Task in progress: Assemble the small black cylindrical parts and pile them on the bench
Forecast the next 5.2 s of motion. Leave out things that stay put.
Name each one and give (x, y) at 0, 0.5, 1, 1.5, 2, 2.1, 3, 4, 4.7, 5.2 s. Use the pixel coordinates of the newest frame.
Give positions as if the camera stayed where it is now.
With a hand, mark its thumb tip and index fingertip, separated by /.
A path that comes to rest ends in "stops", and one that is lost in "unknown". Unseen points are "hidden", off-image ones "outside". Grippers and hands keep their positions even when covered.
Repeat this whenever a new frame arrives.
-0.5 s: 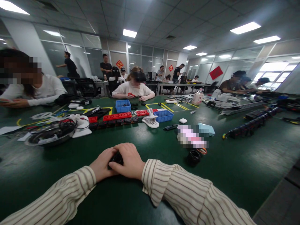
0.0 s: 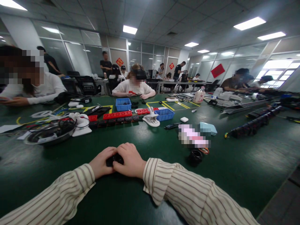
black cylindrical housing: (114, 161) (115, 159) (115, 160) (115, 159) (114, 163) (113, 164) (114, 163) (113, 164) (116, 160) (113, 167)
right hand: (113, 164)/(115, 157) (110, 163)/(114, 150) (112, 165)/(115, 157) (110, 164)/(114, 151) (114, 164)/(112, 159) (115, 166)/(110, 164) (113, 166)/(111, 162) (112, 166)/(112, 161) (107, 167)/(118, 155) (113, 170)/(110, 166)

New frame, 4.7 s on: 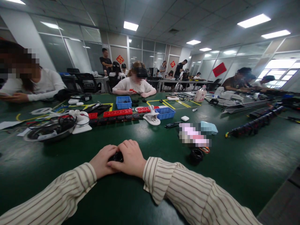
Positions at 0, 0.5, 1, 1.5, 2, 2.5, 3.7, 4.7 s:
black cylindrical housing: (116, 158) (114, 165) (115, 158) (113, 163) (117, 158) (112, 161) (114, 155) (112, 137)
left hand: (119, 167)/(121, 155) (116, 168)/(123, 156) (119, 166)/(121, 155) (116, 168)/(123, 155) (119, 167)/(122, 154) (118, 166)/(122, 155) (121, 160)/(116, 151) (112, 142)/(112, 138)
right hand: (107, 164)/(119, 153) (113, 168)/(110, 164) (108, 164)/(118, 154) (113, 166)/(109, 161) (109, 163)/(118, 153) (116, 161)/(109, 158) (112, 149)/(115, 149) (108, 135)/(113, 132)

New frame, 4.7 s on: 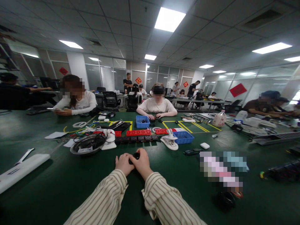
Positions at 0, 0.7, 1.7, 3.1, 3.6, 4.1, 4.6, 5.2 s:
black cylindrical housing: (134, 158) (135, 158) (136, 161) (135, 164) stops
left hand: (133, 164)/(133, 159) (135, 164)/(132, 157) (136, 168)/(134, 160) stops
right hand: (131, 156)/(136, 154) (131, 156)/(137, 152) (133, 158)/(138, 155) (135, 161)/(135, 155) (136, 159)/(137, 158) (134, 159)/(138, 154) (136, 161)/(134, 161) (135, 160)/(139, 158)

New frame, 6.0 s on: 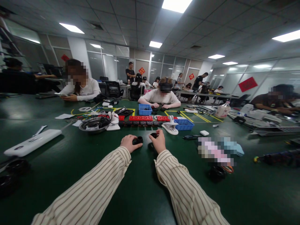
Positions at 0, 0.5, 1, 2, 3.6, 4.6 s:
black cylindrical housing: (137, 141) (139, 144) (226, 221) (220, 172) (238, 181) (238, 181)
black cylindrical ring: (154, 136) (153, 141) (153, 141) (153, 141) hidden (224, 173)
left hand: (141, 143)/(137, 139) (133, 134)/(132, 131) (137, 135)/(135, 134) (139, 138)/(136, 136) stops
right hand: (151, 136)/(156, 132) (139, 145)/(137, 137) outside/(217, 207) (213, 172)/(215, 164) unknown

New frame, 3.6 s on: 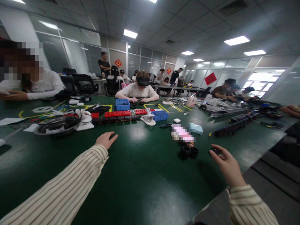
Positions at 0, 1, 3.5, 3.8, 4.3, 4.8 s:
black cylindrical housing: hidden hidden outside (103, 155) (121, 140) (122, 141)
left hand: (117, 135)/(114, 133) (117, 135)/(114, 133) outside (103, 159)/(103, 156) (123, 144)/(123, 140) (121, 146)/(122, 141)

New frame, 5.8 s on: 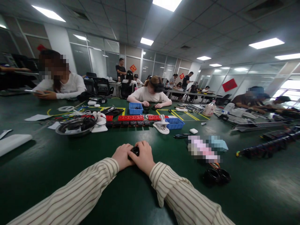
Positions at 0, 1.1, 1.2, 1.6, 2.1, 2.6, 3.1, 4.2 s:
right hand: (129, 152)/(134, 148) (132, 156)/(129, 152) (133, 158)/(128, 157) (132, 152)/(132, 146) (132, 156)/(131, 152) (132, 152)/(132, 147) (130, 156)/(130, 153) (132, 158)/(128, 156)

